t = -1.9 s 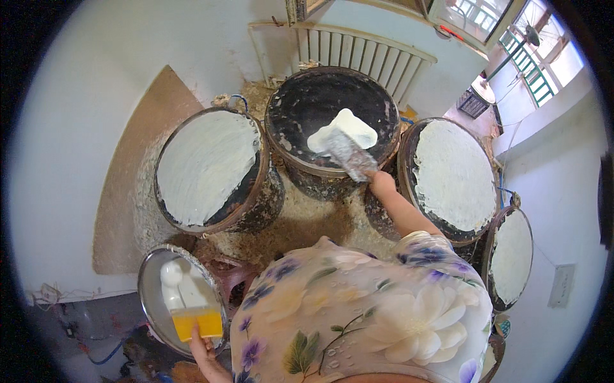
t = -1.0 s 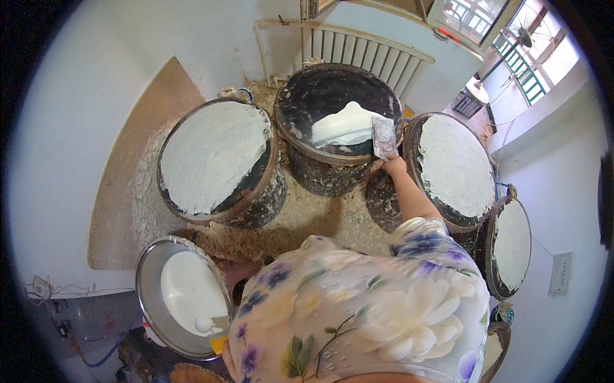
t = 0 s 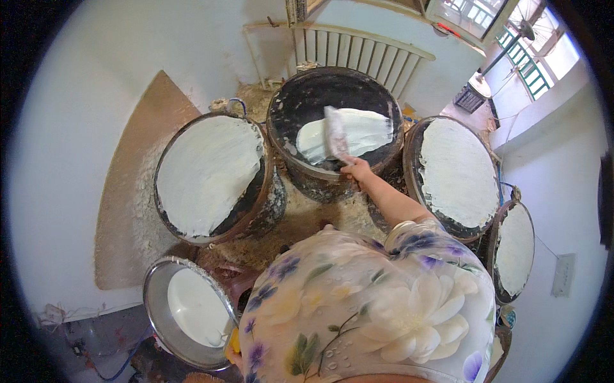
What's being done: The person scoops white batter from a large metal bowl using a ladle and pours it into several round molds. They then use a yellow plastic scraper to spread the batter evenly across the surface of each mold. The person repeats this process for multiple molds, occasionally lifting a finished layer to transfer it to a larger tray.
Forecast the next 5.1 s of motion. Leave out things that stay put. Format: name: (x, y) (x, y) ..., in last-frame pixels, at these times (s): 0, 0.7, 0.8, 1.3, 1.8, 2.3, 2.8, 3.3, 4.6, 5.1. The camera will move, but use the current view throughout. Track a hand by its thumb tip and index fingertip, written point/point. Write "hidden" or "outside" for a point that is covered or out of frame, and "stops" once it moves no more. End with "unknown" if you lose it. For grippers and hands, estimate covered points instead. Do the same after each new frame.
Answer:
metal spreading blade with wooden handle: (336, 134) (353, 126) (316, 139) (391, 125) (323, 115) (332, 107) (365, 98) (295, 122) (329, 81) (391, 99)
yellow plastic scraper: (234, 341) (230, 269) (240, 237) (268, 234) (279, 222) (281, 219) (280, 215) (279, 206) (274, 201) (286, 185)
left hand: (228, 331)/(230, 330) (225, 273)/(230, 266) (232, 243)/(237, 237) (257, 238)/(265, 232) (269, 226)/(278, 220) (268, 221)/(278, 219) (270, 217)/(278, 215) (268, 209)/(274, 205) (266, 200)/(274, 201) (277, 185)/(285, 188)
right hand: (343, 171)/(343, 159) (355, 159)/(356, 149) (341, 168)/(335, 157) (390, 151)/(392, 143) (348, 137)/(346, 136) (341, 136)/(340, 129) (378, 119)/(378, 117) (320, 144)/(314, 137) (344, 97)/(344, 99) (398, 119)/(396, 118)

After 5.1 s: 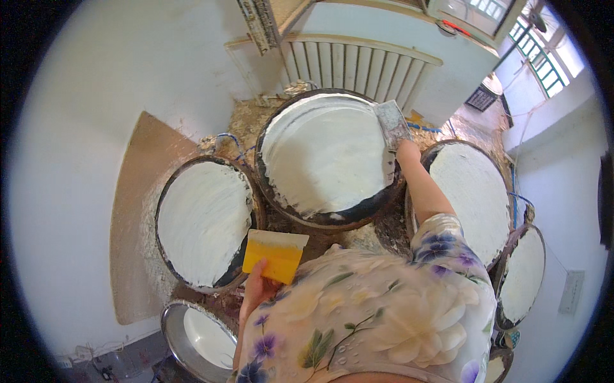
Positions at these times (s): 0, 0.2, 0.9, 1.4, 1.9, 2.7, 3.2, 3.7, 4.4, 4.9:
metal spreading blade with wooden handle: (392, 124) (406, 141) (266, 126) (196, 326) (246, 306) (383, 107) (327, 112) (334, 117) (322, 113) (359, 109)
yellow plastic scraper: (273, 256) (278, 252) (265, 285) (259, 335) (262, 345) (265, 291) (263, 279) (265, 272) (261, 272) (260, 270)
left hand: (264, 259)/(274, 258) (265, 255)/(279, 251) (258, 290)/(265, 280) (254, 342)/(260, 333) (256, 351)/(261, 344) (256, 295)/(264, 289) (251, 281)/(260, 276) (257, 273)/(265, 268) (251, 274)/(260, 267) (250, 274)/(260, 267)
right hand: (401, 149)/(400, 146) (417, 170)/(413, 163) (291, 139)/(291, 139) (229, 319)/(227, 314) (267, 303)/(279, 297) (380, 131)/(382, 129) (341, 138)/(341, 131) (362, 139)/(358, 135) (347, 132)/(344, 128) (368, 130)/(369, 127)

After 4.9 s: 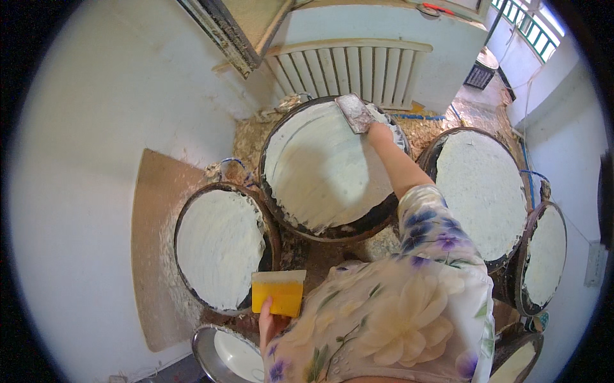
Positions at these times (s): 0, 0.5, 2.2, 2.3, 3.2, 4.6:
metal spreading blade with wooden handle: (355, 113) (360, 115) (244, 270) (245, 278) (253, 366) hidden
yellow plastic scraper: (277, 292) (276, 290) (230, 318) (226, 319) (252, 367) (321, 317)
left hand: (268, 297)/(278, 288) (267, 293)/(277, 287) (228, 320)/(216, 314) (224, 322)/(211, 315) (242, 369)/(234, 360) (334, 339)/(329, 325)
right hand: (368, 133)/(368, 130) (372, 141)/(372, 137) (310, 259)/(304, 261) (310, 266)/(305, 268) (291, 350)/(293, 347) (336, 328)/(332, 316)

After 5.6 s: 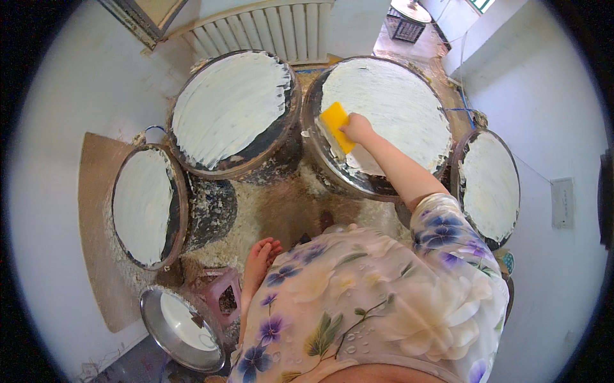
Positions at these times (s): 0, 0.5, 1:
yellow plastic scraper: (335, 128) (353, 183) (410, 183)
right hand: (342, 128)/(349, 125) (359, 193)/(360, 184) (415, 194)/(416, 191)

